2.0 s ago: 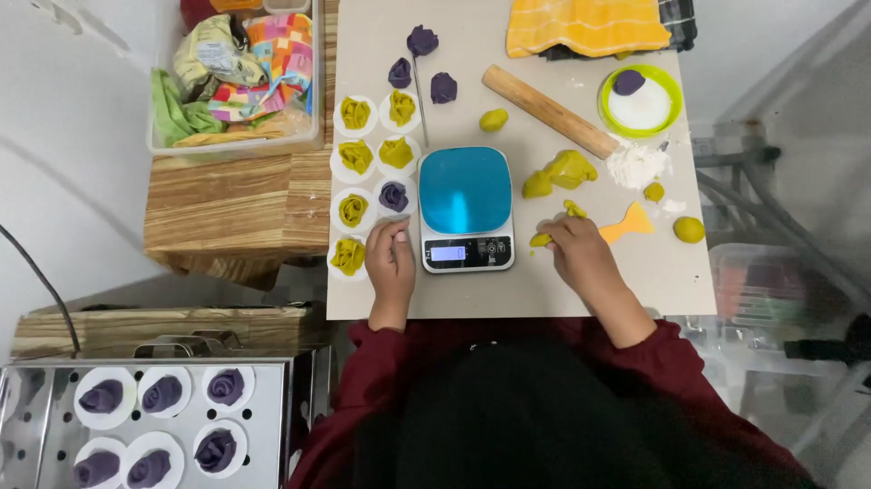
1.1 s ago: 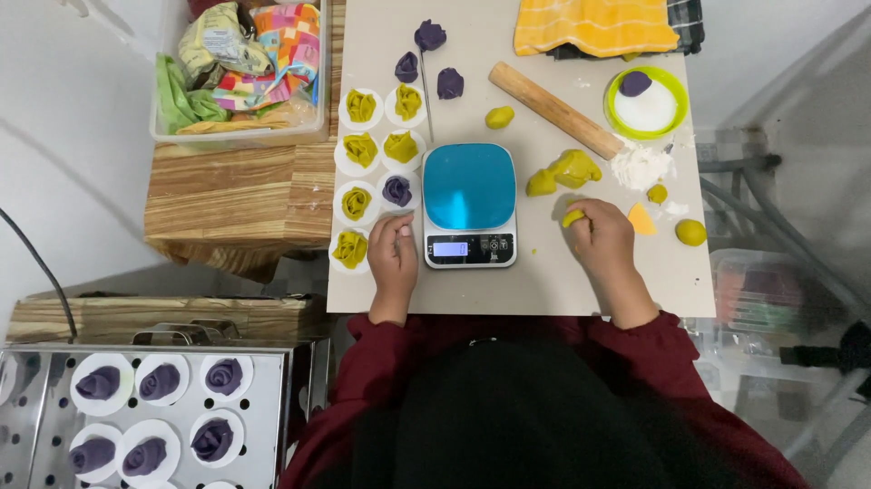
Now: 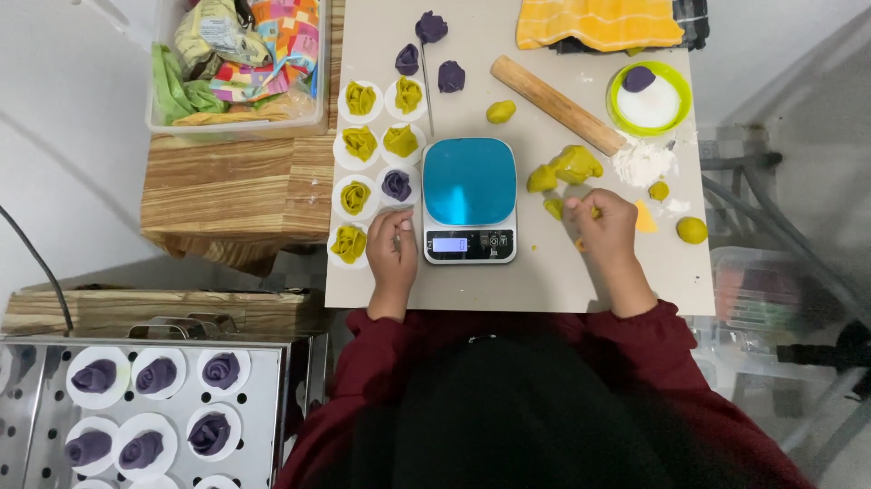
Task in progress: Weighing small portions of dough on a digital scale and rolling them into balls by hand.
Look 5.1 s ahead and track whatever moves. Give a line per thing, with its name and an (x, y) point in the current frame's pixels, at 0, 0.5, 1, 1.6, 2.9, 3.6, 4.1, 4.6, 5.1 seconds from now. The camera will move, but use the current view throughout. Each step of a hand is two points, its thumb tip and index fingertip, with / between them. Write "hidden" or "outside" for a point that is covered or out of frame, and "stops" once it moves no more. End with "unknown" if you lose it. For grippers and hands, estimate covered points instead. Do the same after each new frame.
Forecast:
yellow dough portion: (593, 212) (536, 194) (474, 175) (475, 186) stops
right hand: (568, 199)/(583, 221) (548, 191)/(552, 206) (473, 181)/(460, 158) (490, 188)/(482, 166) (563, 224)/(563, 198) (564, 212)/(564, 208) (562, 213)/(562, 210) (568, 221)/(562, 214) (570, 201)/(558, 194)

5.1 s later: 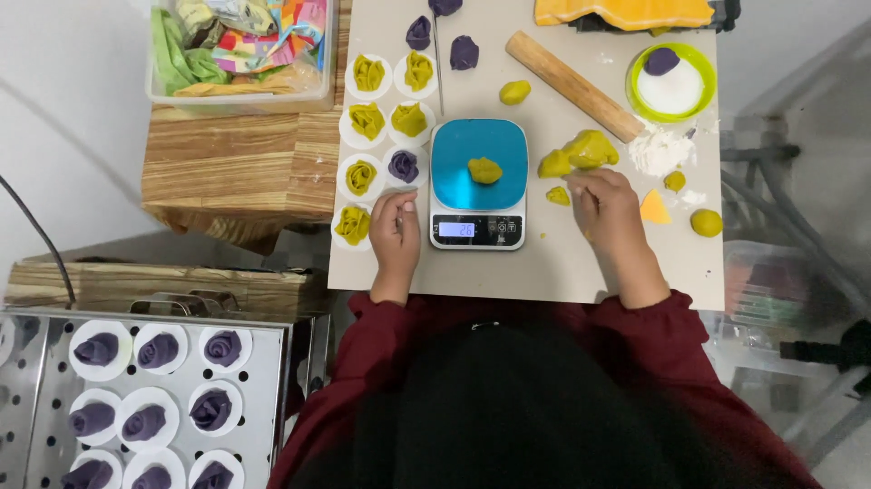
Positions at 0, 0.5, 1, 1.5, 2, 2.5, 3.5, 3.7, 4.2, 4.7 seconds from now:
right hand: (582, 190)/(570, 182) (503, 145)/(490, 144) (541, 156)/(529, 150) (565, 175)/(556, 164) (497, 185)/(492, 155) (483, 178)/(479, 152) (574, 220)/(564, 206) (567, 226)/(557, 211) (565, 219)/(555, 206) (545, 201)/(545, 177)

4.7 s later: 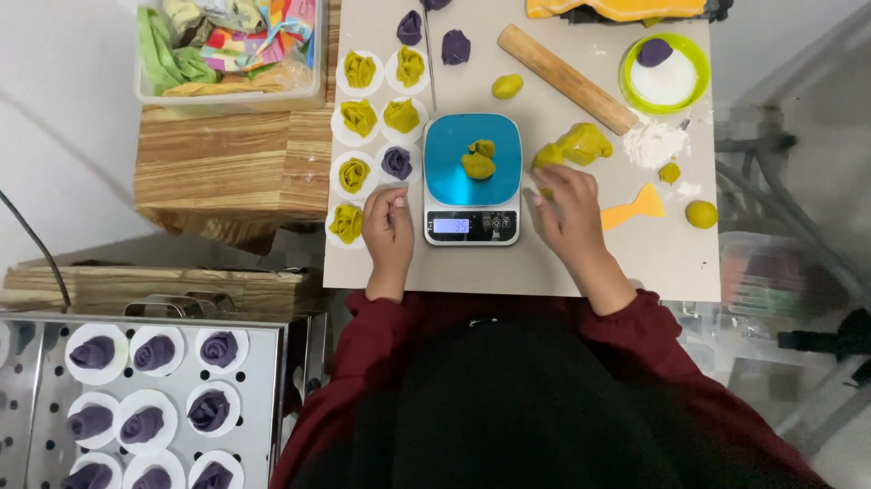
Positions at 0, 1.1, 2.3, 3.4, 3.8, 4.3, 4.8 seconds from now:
yellow dough portion: (478, 166) (587, 176) (614, 225) (600, 220) (597, 222) (569, 160) (538, 94)
right hand: (537, 194)/(536, 170) (615, 162)/(596, 155) (658, 188)/(623, 216) (625, 192)/(605, 204) (602, 190)/(601, 192) (657, 188)/(619, 221) (532, 110)/(533, 68)

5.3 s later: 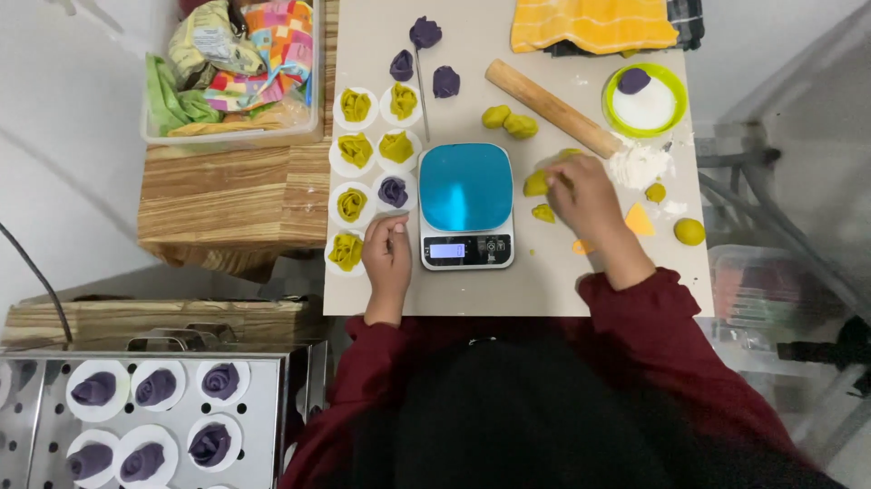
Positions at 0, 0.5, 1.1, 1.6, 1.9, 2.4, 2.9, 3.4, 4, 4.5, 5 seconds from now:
oval yellow dough ball: (495, 117) (493, 118) (473, 152) (474, 184) (474, 184) (474, 184) (474, 184) (471, 183) (492, 124) stops
right hand: (546, 177)/(545, 172) (504, 132)/(499, 112) (480, 161)/(477, 143) (492, 178)/(487, 163) (520, 185)/(515, 170) (548, 221)/(544, 217) (541, 236)/(530, 237) (477, 197)/(466, 179) (489, 117)/(488, 109) (536, 202)/(528, 189) (525, 192)/(529, 178)

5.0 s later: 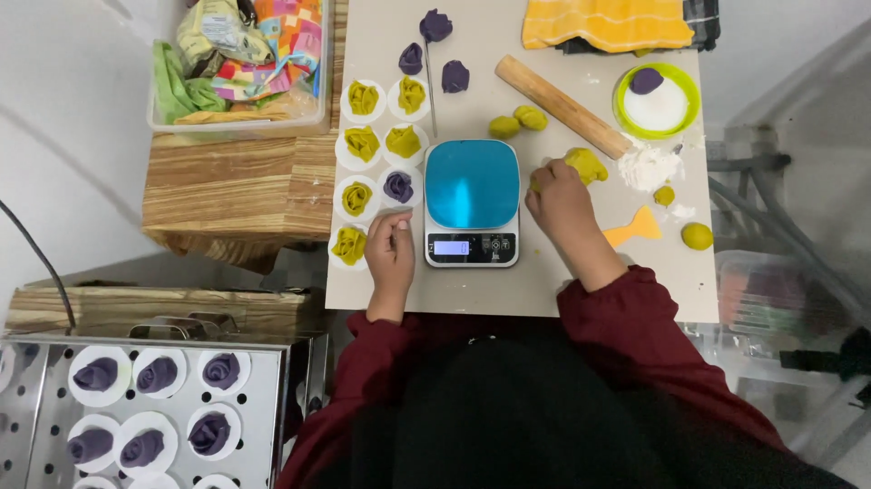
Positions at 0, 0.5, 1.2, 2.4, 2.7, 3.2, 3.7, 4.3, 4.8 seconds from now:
right hand: (531, 192)/(536, 178) (540, 188)/(538, 185) (550, 192)/(537, 190) (556, 194)/(565, 183) (570, 189)/(568, 178) (581, 200)/(571, 186) (573, 200)/(572, 201) (579, 206)/(570, 185) (587, 184)/(560, 209)

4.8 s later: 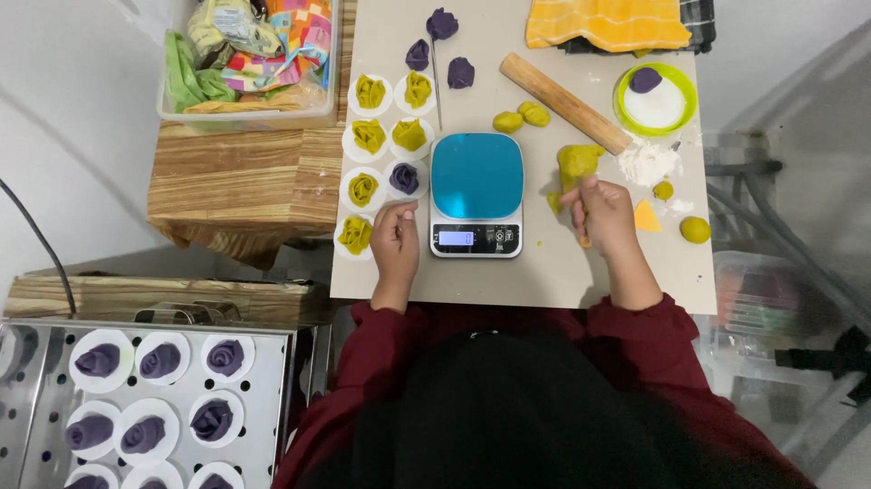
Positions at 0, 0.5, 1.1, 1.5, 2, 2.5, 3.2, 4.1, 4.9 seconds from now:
small yellow dough strip: hidden hidden hidden (573, 196) (573, 200) (574, 204) hidden (493, 190) (497, 190)
right hand: (591, 175)/(565, 199) (490, 182)/(479, 153) (536, 193)/(540, 171) (557, 220)/(554, 217) (565, 214)/(567, 203) (568, 209)/(575, 199) (570, 215)/(568, 209) (499, 186)/(496, 190) (555, 220)/(559, 200)

